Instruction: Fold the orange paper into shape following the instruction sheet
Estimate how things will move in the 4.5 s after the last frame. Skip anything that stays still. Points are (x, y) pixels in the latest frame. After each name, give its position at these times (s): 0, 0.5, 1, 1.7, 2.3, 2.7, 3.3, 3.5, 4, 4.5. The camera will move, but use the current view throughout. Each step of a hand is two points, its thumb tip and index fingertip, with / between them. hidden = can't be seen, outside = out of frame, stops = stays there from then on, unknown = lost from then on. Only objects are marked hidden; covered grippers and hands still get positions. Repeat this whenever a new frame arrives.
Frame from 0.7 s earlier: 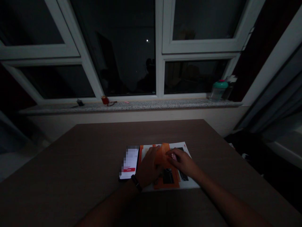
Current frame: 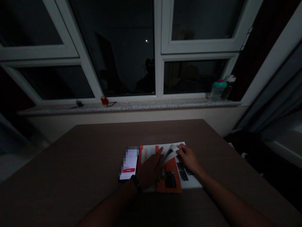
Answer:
orange printed paper: (168, 169) (166, 172) (160, 164) (163, 160) (165, 159) (170, 165) (173, 165) (172, 165) (168, 164) (167, 164)
small pink paper cutter: (179, 152) (182, 149) (182, 148) (181, 150) (183, 148) (187, 146) (177, 151) (175, 153) (171, 158) (173, 157)
left hand: (163, 165)/(163, 150) (162, 170)/(164, 161) (161, 166)/(161, 157) (162, 169)/(160, 156) (166, 172)/(165, 158) (168, 180)/(171, 166) (165, 174)/(173, 165) (157, 161)/(161, 158) (164, 168)/(163, 156) (162, 167)/(161, 155)
right hand: (178, 151)/(179, 154) (181, 150)/(179, 150) (181, 149)/(181, 146) (179, 153)/(177, 148) (180, 150)/(179, 146) (181, 148)/(183, 143) (174, 152)/(172, 151) (173, 156)/(170, 153) (171, 162)/(165, 158) (172, 162)/(168, 155)

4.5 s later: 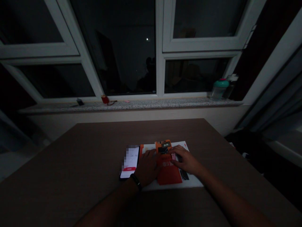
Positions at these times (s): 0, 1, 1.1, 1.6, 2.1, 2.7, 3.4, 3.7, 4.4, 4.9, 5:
small pink paper cutter: (174, 156) (174, 157) (174, 157) (174, 157) (180, 153) (181, 153) (181, 152) (181, 153) (179, 150) (177, 151) (177, 152)
left hand: (162, 166)/(162, 154) (165, 169)/(163, 155) (165, 169)/(163, 155) stops
right hand: (173, 161)/(168, 154) (173, 162)/(168, 155) (173, 162)/(168, 156) (173, 160)/(169, 154) (176, 154)/(176, 155) (177, 154)/(178, 154) (177, 154)/(177, 153) (177, 156)/(177, 153) (180, 153)/(175, 149) (177, 156)/(175, 151) (177, 156)/(174, 151)

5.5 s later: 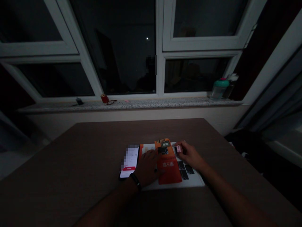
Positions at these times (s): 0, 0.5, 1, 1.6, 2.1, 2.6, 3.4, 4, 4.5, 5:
small pink paper cutter: (179, 149) (179, 155) (179, 159) (177, 153) (176, 154) (172, 156) (171, 156) (172, 156) (181, 156) (182, 159)
right hand: (180, 154)/(175, 149) (177, 158)/(175, 156) (179, 163)/(176, 162) (176, 156)/(174, 154) (175, 157)/(171, 153) (172, 162)/(167, 153) (171, 163)/(167, 153) (171, 162)/(167, 153) (178, 158)/(178, 159) (180, 165)/(181, 165)

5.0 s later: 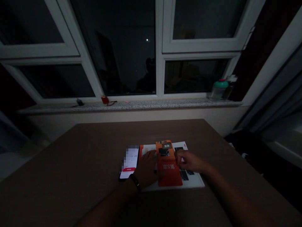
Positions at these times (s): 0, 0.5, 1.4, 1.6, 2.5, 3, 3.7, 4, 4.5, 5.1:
orange printed paper: (168, 163) (168, 163) (164, 162) (164, 161) (160, 157) stops
small pink paper cutter: (182, 160) (180, 151) (177, 157) (175, 154) (171, 154) (170, 159) (171, 161) (170, 156) (171, 162) (171, 166)
left hand: (164, 174)/(161, 155) (164, 175)/(161, 155) (158, 173)/(167, 161) (157, 173)/(167, 160) (171, 182)/(170, 161) (170, 182)/(169, 160) (170, 182)/(169, 160) (168, 178)/(168, 158) stops
right hand: (180, 165)/(180, 166) (177, 152)/(178, 154) (174, 160)/(174, 161) (175, 157)/(170, 155) (170, 157)/(171, 153) (170, 165)/(173, 163) (170, 166)/(173, 165) (169, 159)/(170, 157) (171, 168)/(174, 166) (171, 174)/(177, 171)

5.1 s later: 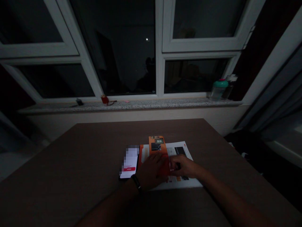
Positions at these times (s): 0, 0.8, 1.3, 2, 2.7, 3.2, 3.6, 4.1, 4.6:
orange printed paper: (159, 156) (159, 158) (158, 157) (158, 157) (159, 157) (159, 157) (158, 160) (158, 160) (159, 163)
small pink paper cutter: (171, 166) (174, 156) (172, 157) (168, 167) (170, 163) (170, 155) (169, 162) (170, 153) (170, 156)
left hand: (168, 179)/(168, 158) (162, 174)/(167, 159) (163, 173)/(165, 163) (167, 175)/(169, 161) (167, 176)/(169, 161) (165, 176)/(168, 160) (166, 173)/(167, 165) (165, 173)/(168, 161) (163, 171)/(168, 162)
right hand: (172, 174)/(177, 170) (173, 159)/(176, 159) (172, 160)/(175, 160) (170, 175)/(172, 171) (171, 170)/(174, 167) (171, 159)/(173, 159) (170, 167)/(171, 166) (171, 157)/(173, 157) (171, 159)/(173, 160)

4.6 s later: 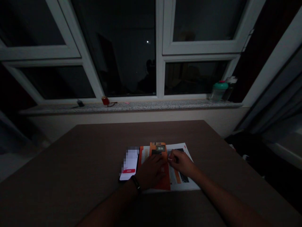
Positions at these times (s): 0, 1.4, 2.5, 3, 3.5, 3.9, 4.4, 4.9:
orange printed paper: (159, 165) (158, 171) (157, 174) (157, 174) (157, 175) (156, 177) (157, 179) (157, 175)

